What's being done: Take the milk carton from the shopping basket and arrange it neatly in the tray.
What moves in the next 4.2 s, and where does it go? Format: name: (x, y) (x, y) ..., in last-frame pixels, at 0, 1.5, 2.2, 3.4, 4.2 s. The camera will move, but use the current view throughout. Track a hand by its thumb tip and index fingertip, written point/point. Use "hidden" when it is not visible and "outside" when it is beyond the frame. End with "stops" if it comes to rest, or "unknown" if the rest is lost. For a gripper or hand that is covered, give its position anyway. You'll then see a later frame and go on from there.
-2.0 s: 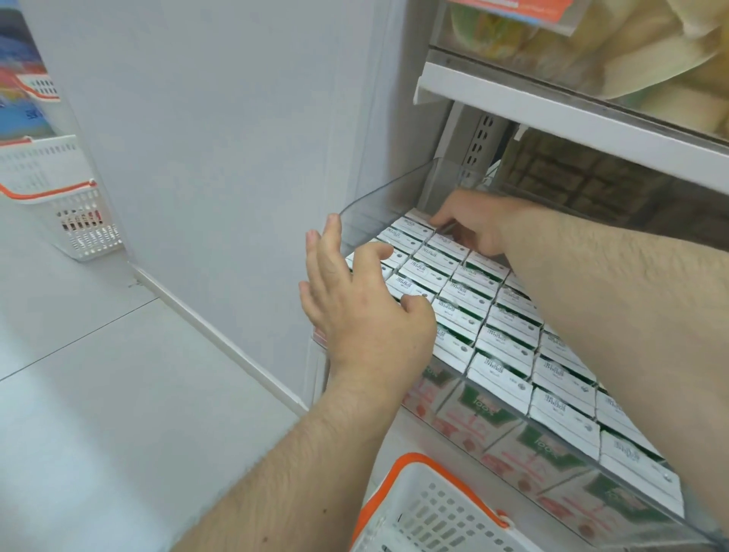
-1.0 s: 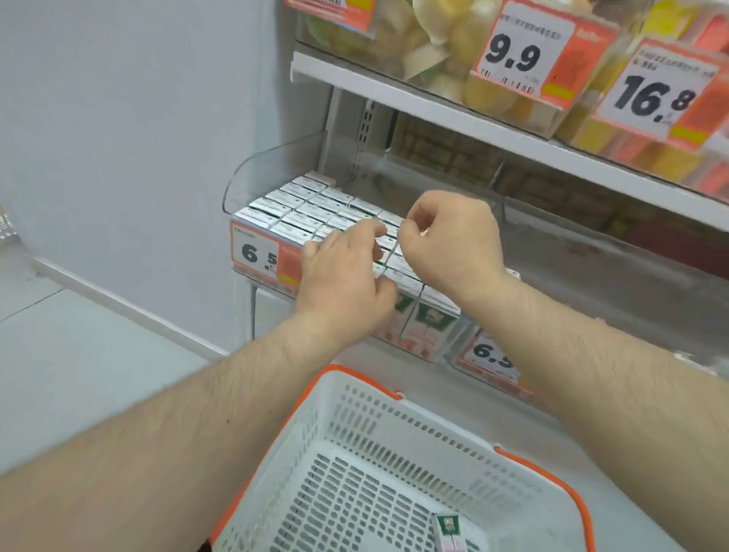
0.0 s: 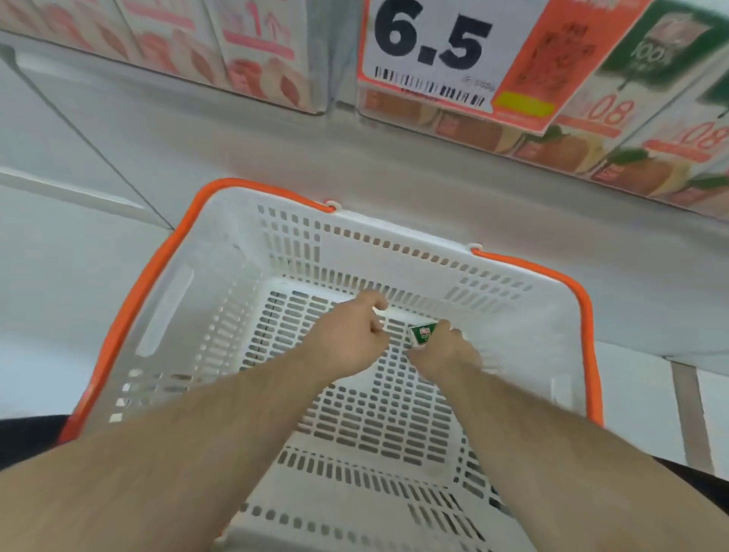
small green, white and pink milk carton: (426, 336) hidden outside outside outside

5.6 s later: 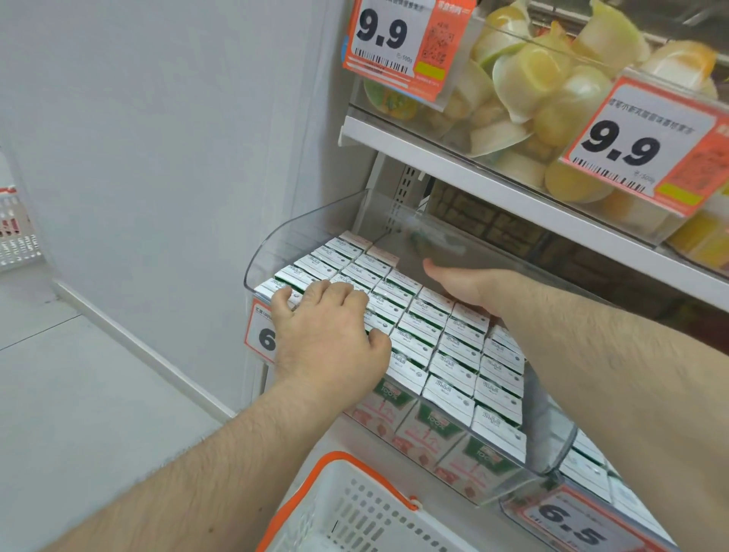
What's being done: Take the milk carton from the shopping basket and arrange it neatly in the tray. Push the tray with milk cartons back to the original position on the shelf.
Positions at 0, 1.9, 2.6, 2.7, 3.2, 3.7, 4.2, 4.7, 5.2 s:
clear tray of pink milk cartons: (404, 336) (404, 336) (404, 336) (404, 336) (404, 336) (395, 340) (395, 337) (397, 328) (406, 301)
left hand: (380, 319)/(368, 295) (402, 338)/(404, 313) (407, 344)/(405, 321) (413, 350)/(410, 326) (417, 359)/(407, 327) (334, 338)/(315, 294) (308, 331)/(260, 334) (356, 315)/(354, 337) (370, 299)/(363, 311)
right hand: (417, 255)/(435, 285) (480, 263)/(502, 295) (498, 260)/(509, 277) (497, 275)/(517, 299) (490, 298)/(510, 320) (473, 324)/(501, 343) (385, 405)/(417, 391) (357, 369)/(400, 378) (376, 314)/(418, 330)

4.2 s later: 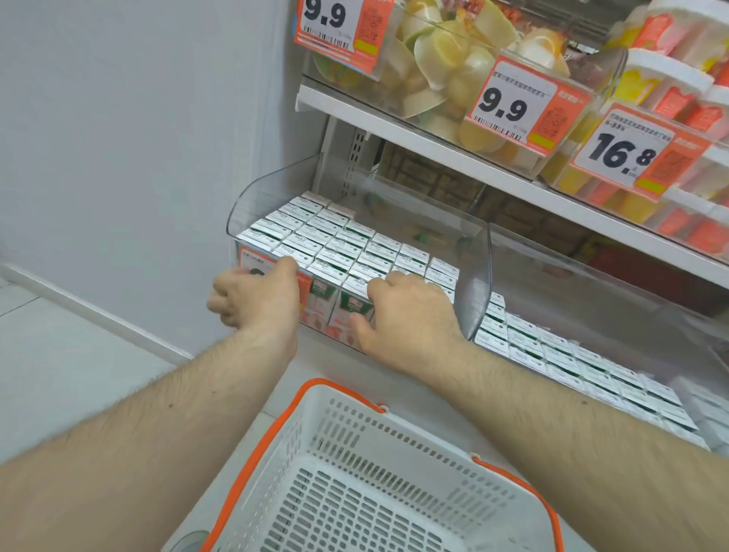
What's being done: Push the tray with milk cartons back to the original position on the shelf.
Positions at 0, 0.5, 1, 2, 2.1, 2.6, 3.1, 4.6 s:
clear tray of pink milk cartons: (355, 264) (356, 259) (362, 238) (365, 242) (365, 243) (366, 252) stops
left hand: (286, 264)/(246, 272) (323, 249)/(323, 271) (333, 236)/(328, 250) (361, 261)/(331, 258) (358, 259)/(326, 259) (434, 294)/(406, 301) (491, 335)/(475, 333) (513, 370)/(472, 297)
right hand: (351, 307)/(374, 300) (328, 288)/(361, 294) (339, 248)/(373, 260) (346, 266)/(373, 275) (348, 265)/(374, 276) (523, 253)/(527, 268) (492, 268)/(490, 279) (554, 310)/(547, 332)

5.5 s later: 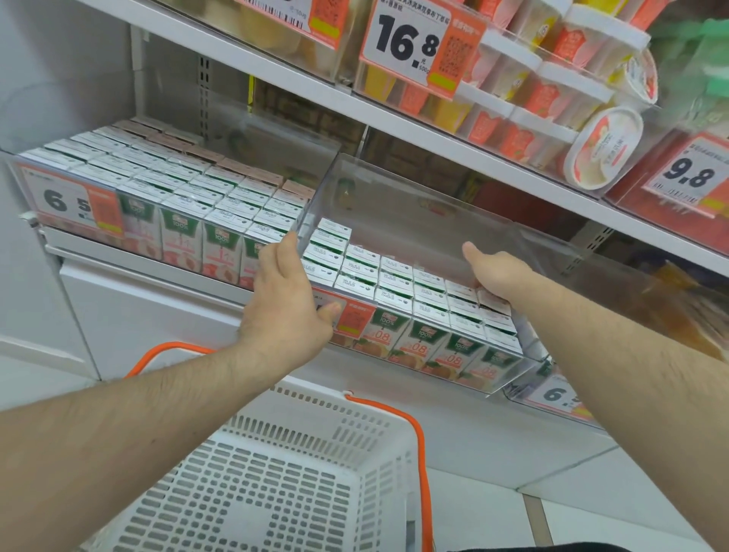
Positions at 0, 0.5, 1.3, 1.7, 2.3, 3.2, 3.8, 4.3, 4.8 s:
clear tray of orange and green milk cartons: (416, 290) (416, 290) (416, 290) (416, 290) (412, 290) (427, 267) (422, 269) (420, 271) (428, 271)
left hand: (342, 299)/(288, 225) (342, 298)/(289, 223) (342, 296)/(288, 222) (344, 298)/(290, 223) (352, 291)/(304, 310) (371, 243)/(358, 273) (370, 258)/(358, 281) (424, 289)/(414, 309) (577, 353)/(562, 307)
right hand: (466, 239)/(476, 270) (472, 240)/(468, 277) (467, 268)/(473, 306) (452, 267)/(482, 288) (418, 326)/(431, 327) (427, 276)/(432, 287) (420, 290)/(427, 301) (429, 285)/(422, 289) (600, 267)/(582, 285)

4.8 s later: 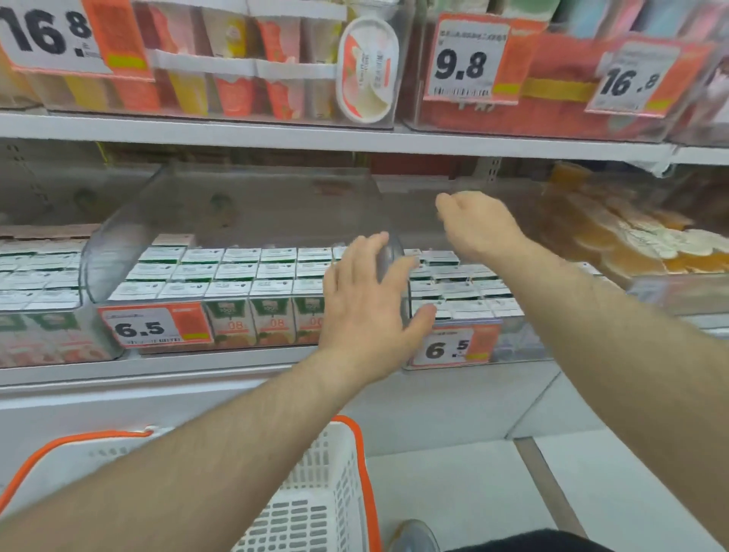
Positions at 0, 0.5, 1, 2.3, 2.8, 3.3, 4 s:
left hand: (429, 302)/(409, 257) (451, 328)/(421, 285) (461, 324)/(427, 275) (484, 326)/(453, 289) (485, 325)/(451, 288) (490, 329)/(454, 287) (432, 326)/(395, 242)
right hand: (444, 198)/(444, 223) (387, 206)/(408, 243) (411, 201)/(422, 258) (511, 222)/(536, 240) (538, 220)/(577, 239) (569, 236)/(595, 265) (509, 311)/(512, 311)

